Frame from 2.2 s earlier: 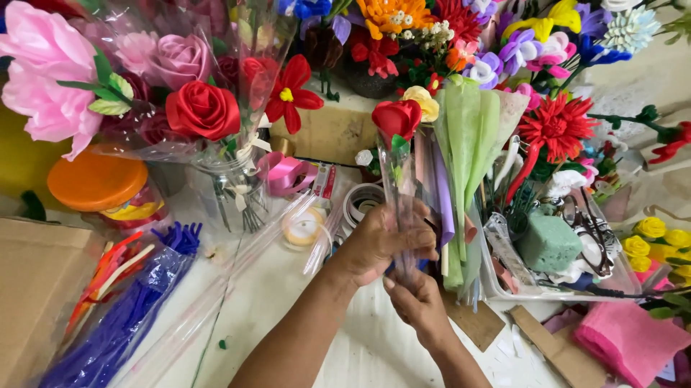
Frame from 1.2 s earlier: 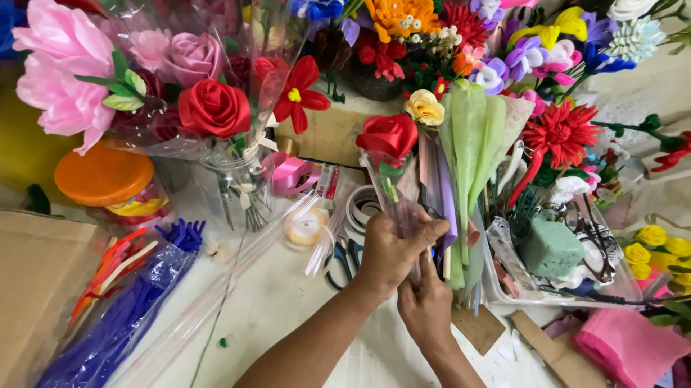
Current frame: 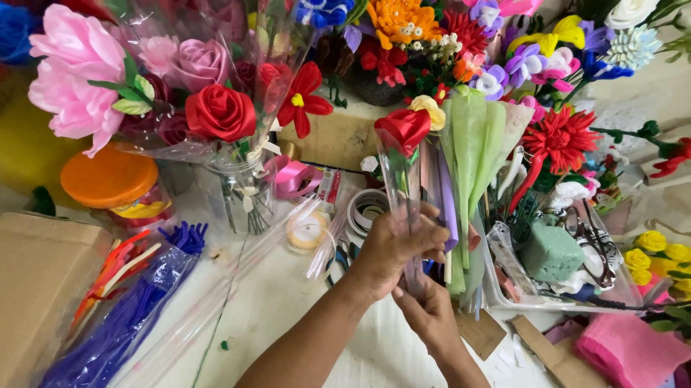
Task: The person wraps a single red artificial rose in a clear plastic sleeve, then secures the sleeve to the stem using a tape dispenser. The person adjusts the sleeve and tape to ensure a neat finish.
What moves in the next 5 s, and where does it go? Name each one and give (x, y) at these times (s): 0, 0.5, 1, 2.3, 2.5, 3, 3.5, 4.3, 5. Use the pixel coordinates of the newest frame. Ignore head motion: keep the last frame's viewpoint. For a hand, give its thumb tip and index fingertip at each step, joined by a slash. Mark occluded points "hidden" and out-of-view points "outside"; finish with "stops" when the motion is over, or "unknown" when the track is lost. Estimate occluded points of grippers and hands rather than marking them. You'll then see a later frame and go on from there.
red artificial rose in clear plastic sleeve: (406, 197) (414, 202) (400, 202) (374, 196) (382, 198) (380, 199) (385, 202) stops
left hand: (445, 234)/(438, 214) (460, 247)/(446, 246) (447, 230)/(437, 235) (432, 224)/(427, 223) (440, 235)/(432, 228) (439, 244)/(431, 236) (437, 235)/(430, 234) (433, 238)/(427, 237) (432, 231)/(428, 233)
right hand: (396, 289)/(414, 303) (404, 296)/(420, 308) (412, 287)/(412, 270) (415, 296)/(410, 302) (431, 314)/(416, 320) (437, 319)/(427, 330) (432, 321)/(424, 336) (426, 336)/(406, 329) (426, 326)/(419, 338)

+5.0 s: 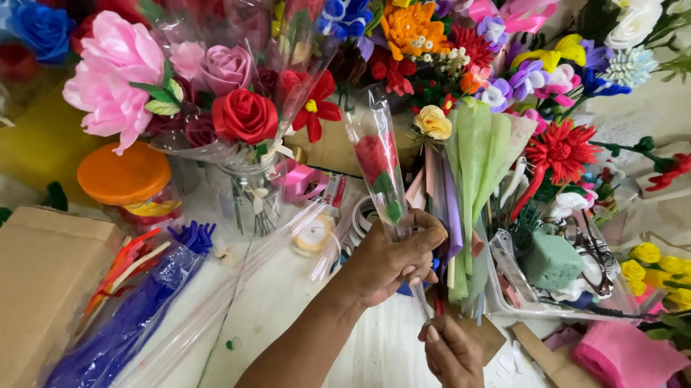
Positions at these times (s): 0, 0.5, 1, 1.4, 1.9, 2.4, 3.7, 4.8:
red artificial rose in clear plastic sleeve: (393, 211) (386, 212) (399, 214) (407, 217) (403, 212) (401, 212) (395, 212) (401, 213)
left hand: (442, 236)/(437, 238) (429, 228)/(431, 234) (438, 241)/(441, 244) (451, 250)/(448, 255) (447, 237)/(449, 243) (447, 236)/(445, 238) (429, 241)/(442, 223) (437, 242)/(441, 242)
right hand: (430, 330)/(422, 343) (433, 338)/(416, 325) (428, 346)/(423, 367) (433, 344)/(428, 355) (435, 335)/(430, 349) (435, 335)/(423, 342) (434, 350)/(434, 359) (427, 339)/(429, 353)

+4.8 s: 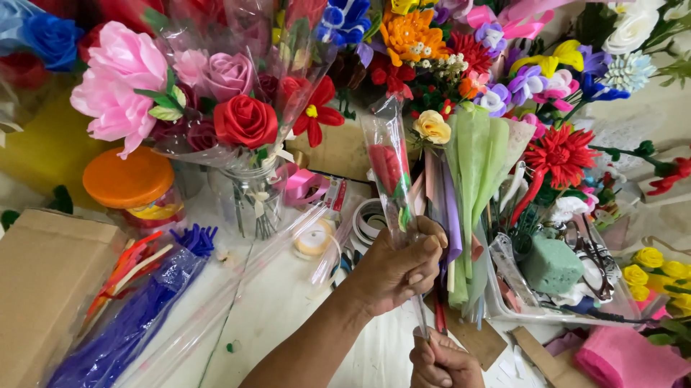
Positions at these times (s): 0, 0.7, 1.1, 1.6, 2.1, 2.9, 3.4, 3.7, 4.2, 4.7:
red artificial rose in clear plastic sleeve: (402, 216) (400, 213) (387, 214) (393, 214) (405, 215) (408, 216) (412, 215) (416, 213) (450, 203) (442, 200)
left hand: (437, 244)/(441, 244) (437, 236)/(442, 241) (423, 237)/(429, 238) (430, 233)/(434, 234) (444, 242)/(447, 244) (441, 246)/(447, 251) (456, 245)/(459, 253) (451, 245)/(458, 254) (470, 304)/(483, 276) (465, 282)/(473, 285)
right hand: (428, 341)/(430, 356) (428, 338)/(413, 332) (434, 345)/(437, 364) (427, 339)/(424, 354) (421, 312)/(423, 332) (424, 319)/(421, 341) (428, 311)/(422, 302) (423, 307)/(418, 326) (450, 300)/(449, 328) (456, 307)/(426, 307)

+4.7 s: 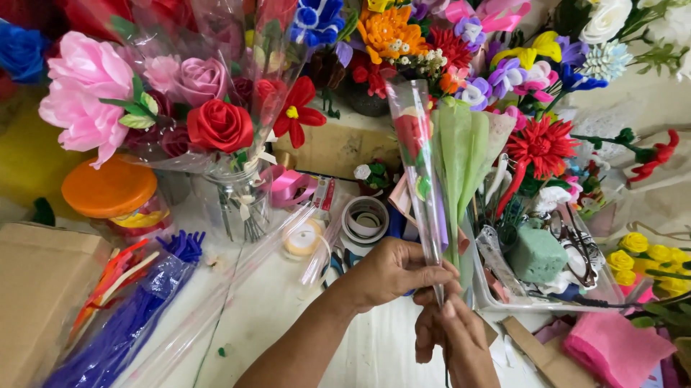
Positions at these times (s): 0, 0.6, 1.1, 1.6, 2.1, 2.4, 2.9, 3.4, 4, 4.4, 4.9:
red artificial rose in clear plastic sleeve: (425, 194) (411, 220) (422, 240) (412, 242) (377, 241) (375, 244) (376, 239) (375, 242) (375, 238) (375, 241) (363, 244)
left hand: (449, 274)/(458, 276) (447, 306)/(457, 299) (460, 320)/(472, 313) (452, 327)/(460, 314) (422, 319)/(425, 304) (417, 328)/(423, 314) (423, 326)/(426, 323) (422, 323)/(425, 305) (416, 321)/(420, 304) (415, 326)/(423, 310) (412, 326)/(419, 308)
right hand: (443, 299)/(415, 301) (444, 347)/(429, 358) (474, 362)/(437, 365) (448, 375)/outside (427, 371)/(422, 379) (416, 375)/outside (421, 370)/outside (425, 369)/(421, 378) (419, 369)/(421, 383) (416, 367)/(414, 382) (419, 374)/outside

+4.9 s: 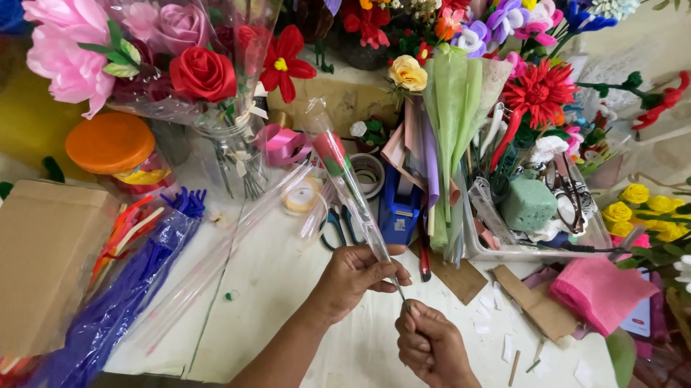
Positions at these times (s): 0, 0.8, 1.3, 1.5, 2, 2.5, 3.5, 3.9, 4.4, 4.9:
red artificial rose in clear plastic sleeve: (352, 194) (359, 192) (354, 192) (356, 191) (363, 193) (366, 193) (385, 224) (389, 232) (396, 237) (389, 237)
left hand: (396, 266)/(404, 251) (399, 268)/(408, 255) (390, 251)/(396, 240) (392, 252)/(398, 241) (396, 260)/(403, 248) (400, 262)/(405, 248) (391, 313)/(402, 307) (378, 324)/(388, 325) (369, 322)/(376, 325) (367, 325)/(374, 327)
right hand: (406, 312)/(414, 326) (406, 303)/(409, 317) (436, 282)/(411, 272) (412, 291)/(399, 282) (397, 295)/(396, 311) (401, 296)/(399, 306) (455, 168)/(447, 139) (426, 143)/(429, 151) (448, 140)/(458, 163) (425, 143)/(422, 155)

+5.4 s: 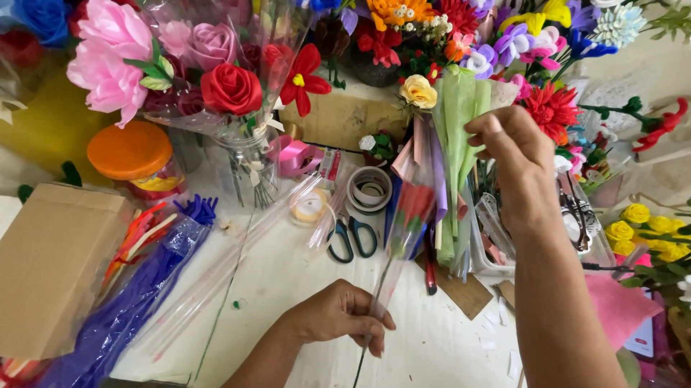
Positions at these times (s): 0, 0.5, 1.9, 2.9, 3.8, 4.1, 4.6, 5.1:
red artificial rose in clear plastic sleeve: (398, 250) (346, 208) (359, 206) (358, 204) (350, 207) stops
left hand: (382, 330)/(389, 331) (385, 265)/(389, 257) (397, 269)/(398, 264) (390, 264)/(392, 260) (381, 257)/(387, 253) (380, 263)/(389, 256) (381, 258)/(388, 254) (384, 263)/(388, 259)
right hand: (487, 126)/(470, 130) (391, 319)/(388, 314) (399, 305)/(397, 318) (392, 303)/(392, 312) (391, 299)/(390, 316) (395, 308)/(397, 321) (390, 297)/(374, 300) (383, 298)/(375, 309)

